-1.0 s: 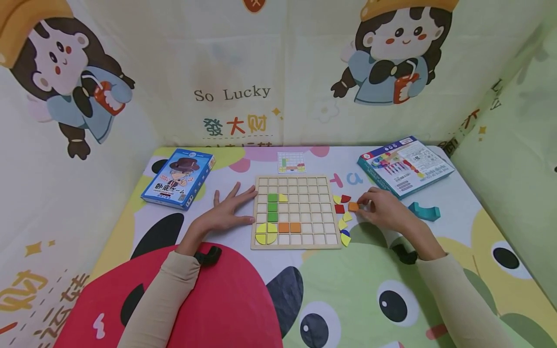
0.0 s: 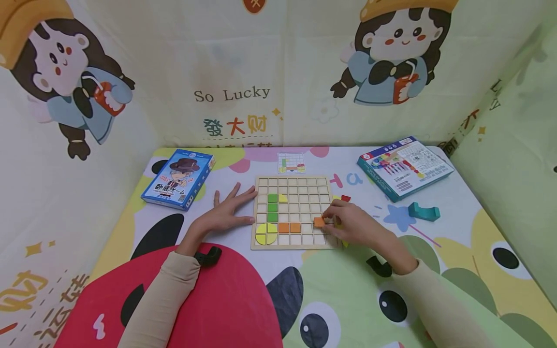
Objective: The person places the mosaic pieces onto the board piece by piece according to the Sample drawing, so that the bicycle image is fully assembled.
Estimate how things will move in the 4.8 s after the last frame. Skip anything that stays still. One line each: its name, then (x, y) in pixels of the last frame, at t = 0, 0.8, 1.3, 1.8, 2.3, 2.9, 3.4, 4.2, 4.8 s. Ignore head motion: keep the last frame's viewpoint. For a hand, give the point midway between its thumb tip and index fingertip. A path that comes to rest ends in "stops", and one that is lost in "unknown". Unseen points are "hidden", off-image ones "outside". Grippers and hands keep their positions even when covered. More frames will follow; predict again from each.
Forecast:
orange square tile: (319, 222) (307, 227) stops
right hand: (324, 227) (311, 233) (310, 233) (310, 233) (310, 233) (316, 228) (334, 224) (345, 235) (346, 236)

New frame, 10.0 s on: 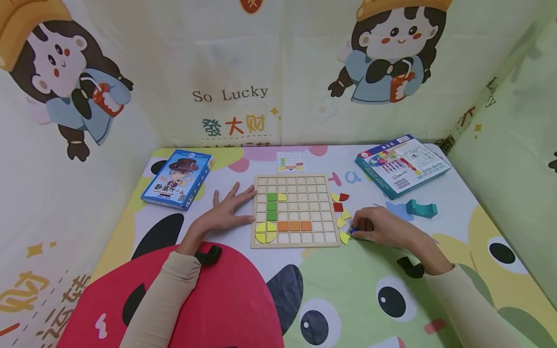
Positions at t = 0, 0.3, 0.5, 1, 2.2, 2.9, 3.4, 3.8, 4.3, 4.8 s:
blue semicircle tile: (352, 230) (355, 231) (354, 231) (355, 231) (330, 231) (306, 235) (297, 234) stops
right hand: (355, 237) (357, 234) (358, 234) (357, 235) (331, 236) (306, 241) (296, 241) stops

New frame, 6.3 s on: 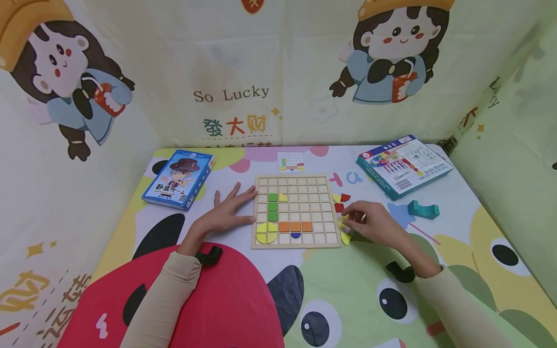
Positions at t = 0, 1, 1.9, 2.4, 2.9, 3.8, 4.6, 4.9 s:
yellow quarter-circle tile: (346, 216) (347, 216) (349, 216) (341, 217) (326, 225) (318, 227) stops
right hand: (344, 224) (349, 219) (352, 220) (345, 222) (329, 231) (322, 232) stops

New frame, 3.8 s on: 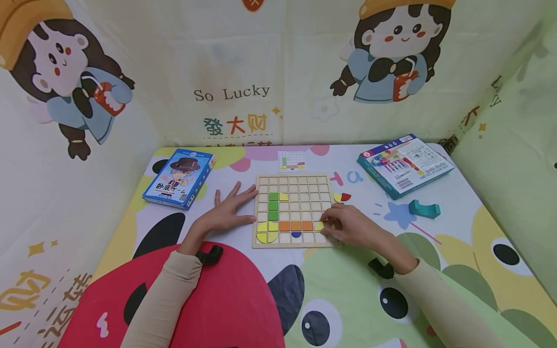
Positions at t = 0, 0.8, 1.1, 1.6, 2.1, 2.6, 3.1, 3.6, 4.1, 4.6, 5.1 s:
yellow quarter-circle tile: (346, 238) (346, 238) (346, 238) (346, 238) (346, 238) (346, 237) (346, 236) (347, 236) (347, 235) (336, 235) (323, 235)
right hand: (322, 231) (323, 231) (325, 230) (339, 225) (347, 234) (348, 244) (350, 244) (352, 243) (352, 242) (341, 242) (328, 243)

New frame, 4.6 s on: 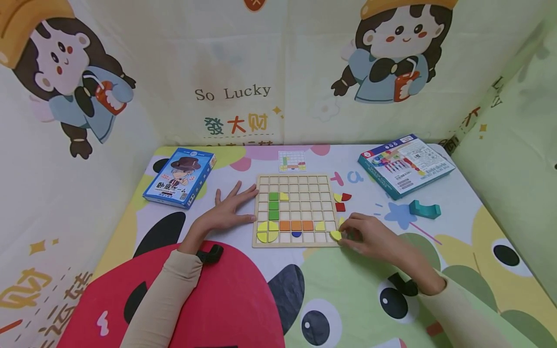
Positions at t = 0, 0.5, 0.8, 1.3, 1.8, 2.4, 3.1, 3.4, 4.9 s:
yellow quarter-circle tile: (336, 235) (323, 235) stops
right hand: (341, 242) (328, 243) (325, 243) (325, 243) (325, 242) (338, 235) (344, 228) (344, 226) (345, 231)

